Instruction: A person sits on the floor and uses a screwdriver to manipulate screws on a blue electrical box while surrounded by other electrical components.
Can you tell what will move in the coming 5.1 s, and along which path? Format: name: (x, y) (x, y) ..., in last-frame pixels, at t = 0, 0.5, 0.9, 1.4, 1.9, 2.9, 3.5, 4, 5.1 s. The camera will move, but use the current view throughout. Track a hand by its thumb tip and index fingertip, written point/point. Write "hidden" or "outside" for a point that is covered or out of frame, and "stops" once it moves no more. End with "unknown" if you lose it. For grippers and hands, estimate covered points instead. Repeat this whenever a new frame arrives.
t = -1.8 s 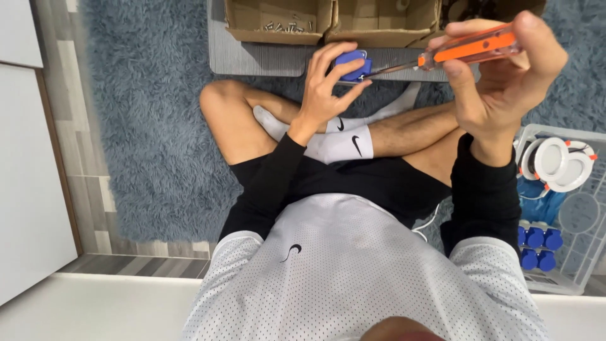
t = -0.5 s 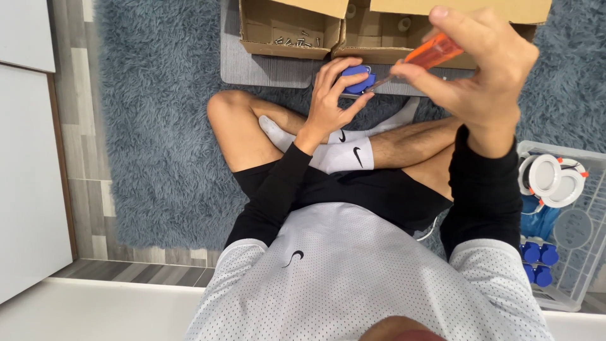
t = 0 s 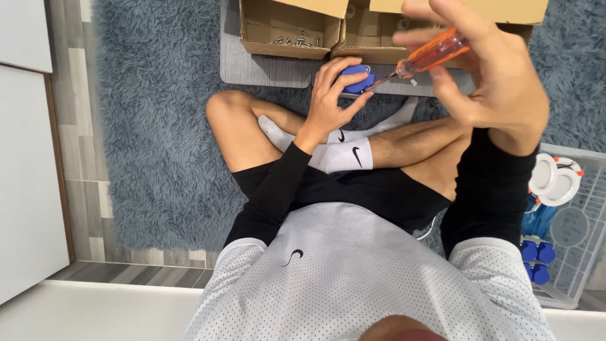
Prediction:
orange-handled screwdriver: (423, 59) (423, 53) (423, 57) (425, 56) (418, 60) (411, 62) (415, 67) (421, 61) (415, 59)
right hand: (432, 76)/(431, 3) (373, 52)/(430, 7) (425, 70)/(429, 3) (378, 57)/(430, 16) (413, 75)/(421, 13) (385, 70)/(409, 23) (417, 85)/(410, 20) (370, 56)/(420, 19) (405, 71)/(409, 8)

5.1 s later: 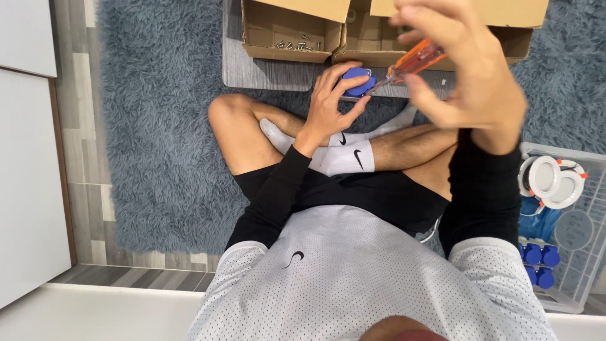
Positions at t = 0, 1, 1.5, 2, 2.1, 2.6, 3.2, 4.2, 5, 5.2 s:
right hand: (403, 75)/(406, 14) (418, 86)/(411, 18) (360, 70)/(405, 27) (396, 77)/(404, 28) (383, 71)/(405, 26) (418, 85)/(403, 24) (362, 69)/(408, 25) (375, 65)/(411, 23) (361, 71)/(407, 22) (420, 86)/(408, 20)

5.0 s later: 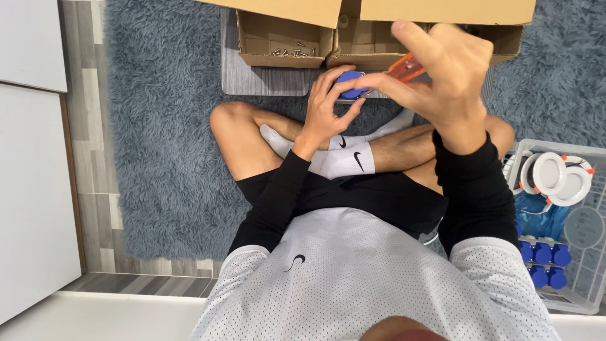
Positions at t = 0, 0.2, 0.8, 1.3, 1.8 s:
orange-handled screwdriver: (401, 71) (401, 71) (401, 66) (398, 83) (417, 76)
right hand: (352, 74)/(393, 25) (409, 87)/(393, 24) (363, 62)/(397, 25) (398, 95)/(392, 45) (402, 71)/(449, 28)

